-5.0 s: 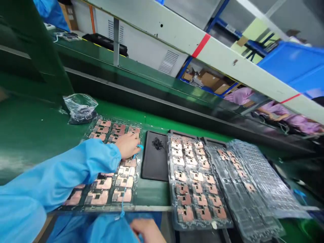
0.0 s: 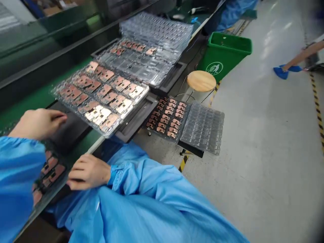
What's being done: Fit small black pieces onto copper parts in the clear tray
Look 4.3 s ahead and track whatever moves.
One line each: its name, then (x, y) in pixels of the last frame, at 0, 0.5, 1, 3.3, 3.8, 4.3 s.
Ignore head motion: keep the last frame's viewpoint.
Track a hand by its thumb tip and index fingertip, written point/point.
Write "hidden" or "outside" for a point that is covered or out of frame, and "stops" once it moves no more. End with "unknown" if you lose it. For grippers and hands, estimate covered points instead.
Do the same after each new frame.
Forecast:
left hand: (76, 110)/(73, 120) (65, 117)/(57, 121) (52, 121)/(51, 120) unknown
right hand: (63, 188)/(72, 181) (62, 182)/(70, 179) (56, 180)/(63, 182) (192, 131)/(193, 129) unknown

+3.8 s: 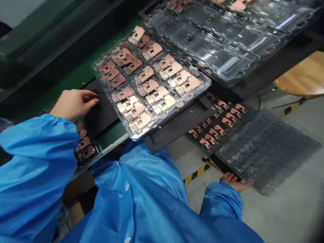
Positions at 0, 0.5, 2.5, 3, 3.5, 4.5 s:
empty clear plastic tray: (268, 151) (268, 151) (268, 151) (268, 151) (268, 151) (257, 158)
left hand: (98, 97)/(96, 98) (97, 99)/(93, 94) (111, 171)/(112, 173) unknown

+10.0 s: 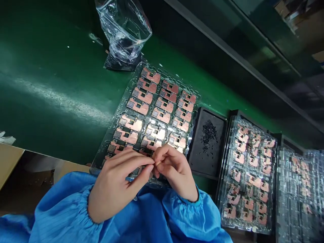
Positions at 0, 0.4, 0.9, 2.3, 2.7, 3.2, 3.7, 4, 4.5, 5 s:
copper-covered circuit board: (147, 85) (147, 85) (147, 85) (146, 83) (156, 131) (154, 134) (153, 135) (152, 136) (145, 83) (143, 85)
small black piece: (156, 159) (153, 157) (156, 161) hidden hidden (162, 130) (163, 131) (160, 131) hidden hidden
left hand: (149, 164)/(156, 164) (146, 160)/(153, 159) (152, 162)/(157, 162) (149, 80)/(148, 85) (155, 120)/(171, 112) (158, 120)/(170, 119) (159, 118)/(169, 116) (160, 118)/(169, 117) (149, 74)/(145, 75) (151, 75)/(145, 76)
right hand: (156, 163)/(156, 162) (159, 157)/(154, 159) (159, 163)/(160, 154) (224, 153)/(214, 164) (166, 131)/(166, 136) (163, 132)/(164, 136) (163, 130)/(163, 136) (162, 130)/(162, 137) (220, 122)/(217, 120) (215, 146)/(211, 145)

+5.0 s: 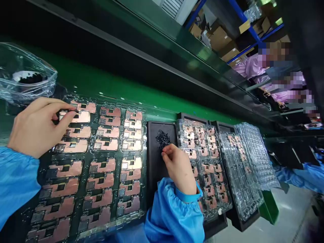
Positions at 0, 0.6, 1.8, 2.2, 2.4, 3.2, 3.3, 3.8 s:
copper-covered circuit board: (77, 117) (77, 123) stops
copper-covered circuit board: (77, 132) (77, 132) (77, 132) (76, 137) (73, 139) (90, 171) (90, 170) (89, 174)
small black piece: hidden hidden (113, 164) (115, 161) (114, 159) (102, 166) (102, 165) (101, 169)
left hand: (75, 109)/(73, 109) (65, 116)/(73, 111) (63, 127)/(74, 117) (70, 139)/(72, 135) (69, 138)/(72, 136) (92, 167)/(103, 149) (92, 167)/(104, 148) (91, 171)/(107, 151)
right hand: (166, 153)/(163, 153) (155, 151)/(153, 153) (112, 164)/(114, 157) (115, 160)/(115, 161) (115, 158)/(115, 161) (103, 165)/(104, 167) (103, 165)/(104, 167) (100, 168)/(103, 171)

